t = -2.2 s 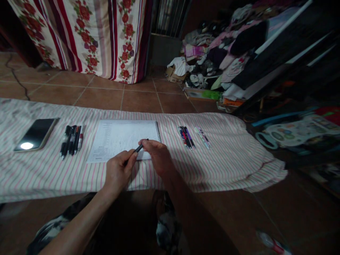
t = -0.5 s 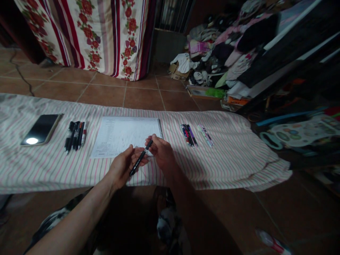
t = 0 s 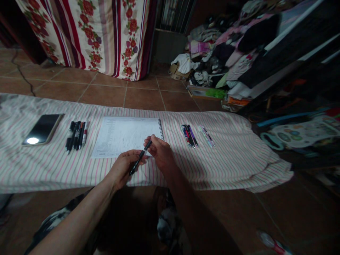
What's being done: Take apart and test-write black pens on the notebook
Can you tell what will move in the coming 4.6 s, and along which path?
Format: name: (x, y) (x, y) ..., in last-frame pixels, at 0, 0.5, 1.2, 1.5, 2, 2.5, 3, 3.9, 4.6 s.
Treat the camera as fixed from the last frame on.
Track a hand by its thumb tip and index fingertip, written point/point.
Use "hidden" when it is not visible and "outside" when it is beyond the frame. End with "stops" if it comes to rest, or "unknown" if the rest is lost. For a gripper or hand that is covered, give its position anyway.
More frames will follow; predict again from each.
black pen front section with ink refill: (148, 145) (149, 144) (149, 143) (149, 143) (150, 143) (154, 140) (152, 141) (155, 137) (151, 138)
black pen barrel: (137, 163) (138, 162) (142, 152) (142, 152) (142, 151) (139, 156) (139, 153) (142, 144) (140, 146)
left hand: (143, 158)/(146, 154) (144, 154)/(147, 155) (145, 155)/(145, 154) (146, 154)/(147, 154) (144, 152)/(146, 151) (141, 157)/(143, 153) (140, 152)/(140, 149) (141, 145)/(139, 141) (145, 149)/(144, 146)
right hand: (152, 135)/(148, 138) (154, 134)/(149, 137) (155, 134)/(150, 136) (155, 134)/(150, 137) (157, 134)/(151, 136) (160, 133)/(155, 135) (158, 133)/(153, 135) (163, 130)/(158, 131) (157, 131)/(151, 133)

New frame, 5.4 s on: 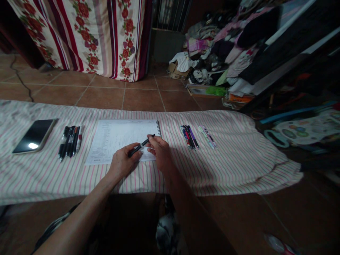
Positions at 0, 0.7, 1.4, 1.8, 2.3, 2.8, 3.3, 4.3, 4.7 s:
black pen front section with ink refill: (147, 140) (144, 141) (145, 142) (146, 139) (150, 139) (154, 138) stops
black pen barrel: hidden (135, 147) (134, 150) (134, 149) (132, 151) (131, 148) (134, 148) (128, 143) (126, 140)

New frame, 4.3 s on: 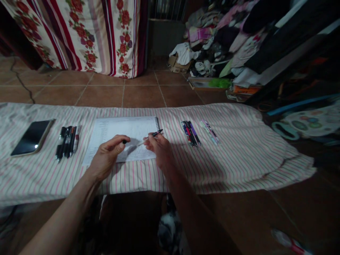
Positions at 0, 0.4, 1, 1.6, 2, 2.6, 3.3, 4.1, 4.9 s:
left hand: (126, 144)/(129, 140) (124, 142)/(128, 138) (123, 147)/(127, 145) (120, 146)/(125, 147) (122, 145)/(125, 148) (123, 145)/(128, 142) (126, 145)/(126, 147) (121, 141)/(122, 133) (125, 139)/(124, 136)

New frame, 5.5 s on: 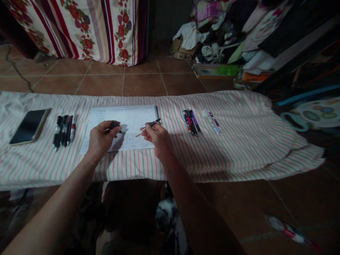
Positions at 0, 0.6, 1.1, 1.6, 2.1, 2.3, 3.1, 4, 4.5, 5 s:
black pen front section with ink refill: (151, 125) (151, 125) (150, 124) (150, 125) (149, 125) (150, 124) (152, 119) (145, 114) (140, 116) (143, 117)
black pen barrel: (115, 127) (114, 126) (113, 127) (114, 129) (111, 128) (110, 127) (110, 125) (121, 129) (124, 128) (127, 126)
left hand: (121, 127)/(119, 125) (119, 127)/(118, 125) (119, 128)/(118, 126) (119, 129)/(118, 127) (116, 127)/(114, 124) (115, 127)/(114, 123) (107, 127)/(109, 123) (117, 132)/(118, 128) stops
right hand: (146, 124)/(145, 127) (146, 123)/(145, 127) (145, 124)/(144, 126) (145, 123)/(144, 127) (145, 123)/(144, 126) (145, 123)/(143, 126) (147, 117)/(145, 120) (137, 116)/(137, 115) (132, 120)/(132, 118) (134, 120)/(134, 118)

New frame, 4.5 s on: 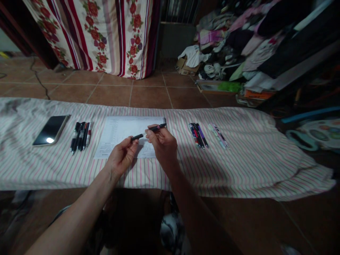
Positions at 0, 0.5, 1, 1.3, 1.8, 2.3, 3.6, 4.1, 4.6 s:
black pen barrel: (137, 137) (140, 136) (145, 138) (144, 138) (144, 138) (144, 139) (142, 140) stops
left hand: (130, 140)/(131, 137) (132, 140)/(131, 137) (140, 142)/(140, 138) (141, 143)/(141, 140) (140, 144)/(140, 140) (141, 143)/(141, 140) (138, 142)/(140, 148) (137, 143)/(135, 154) (140, 146)/(142, 151)
right hand: (149, 131)/(148, 129) (150, 131)/(149, 129) (152, 133)/(150, 130) (151, 133)/(150, 130) (150, 132)/(150, 132) (150, 133)/(150, 132) (150, 133)/(149, 135) (148, 136)/(147, 137) (147, 135)/(145, 136)

